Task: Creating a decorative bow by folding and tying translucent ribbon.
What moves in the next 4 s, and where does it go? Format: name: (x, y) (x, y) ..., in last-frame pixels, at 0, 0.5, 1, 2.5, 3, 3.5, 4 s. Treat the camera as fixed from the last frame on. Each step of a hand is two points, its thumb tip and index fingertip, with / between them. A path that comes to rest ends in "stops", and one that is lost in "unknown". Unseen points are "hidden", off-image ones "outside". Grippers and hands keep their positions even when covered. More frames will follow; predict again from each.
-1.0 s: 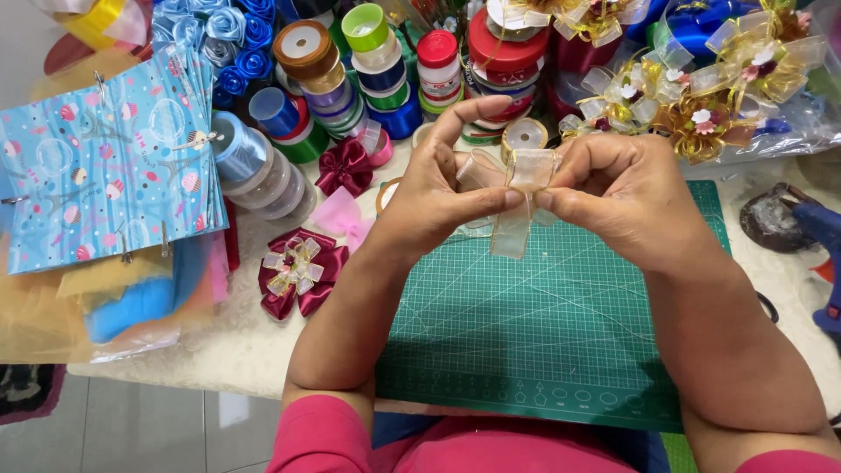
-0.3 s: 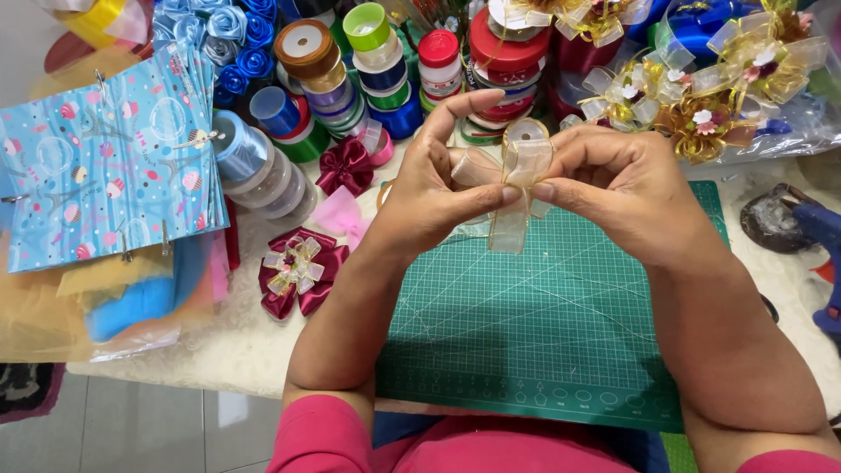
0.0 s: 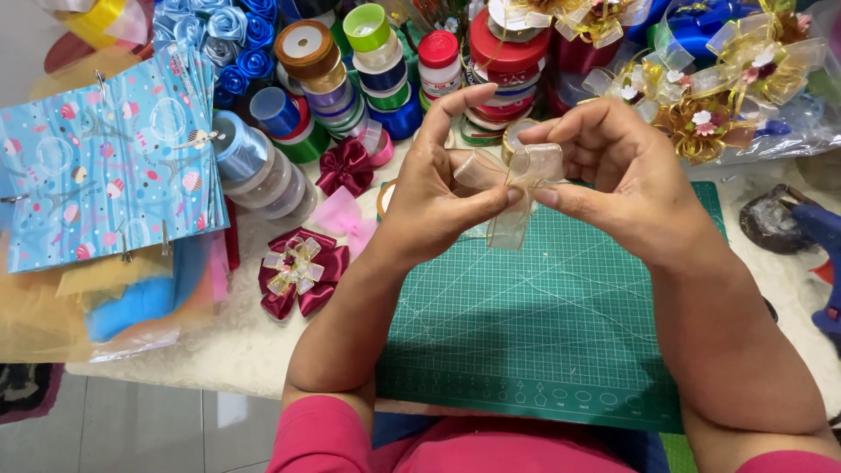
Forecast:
translucent gold-edged ribbon bow: (523, 187) (519, 188) (524, 177) (510, 139) (513, 141) (516, 141) (527, 146)
left hand: (521, 191)/(496, 94) (530, 194)/(484, 77) (526, 189)/(482, 72) (506, 153)/(428, 76) (509, 154)/(437, 77) (514, 154)/(434, 75) (526, 160)/(439, 79)
right hand: (540, 192)/(554, 146) (527, 185)/(537, 146) (532, 174)/(554, 137) (523, 160)/(532, 157) (530, 157)/(532, 164) (536, 156)/(545, 157) (546, 157)/(546, 150)

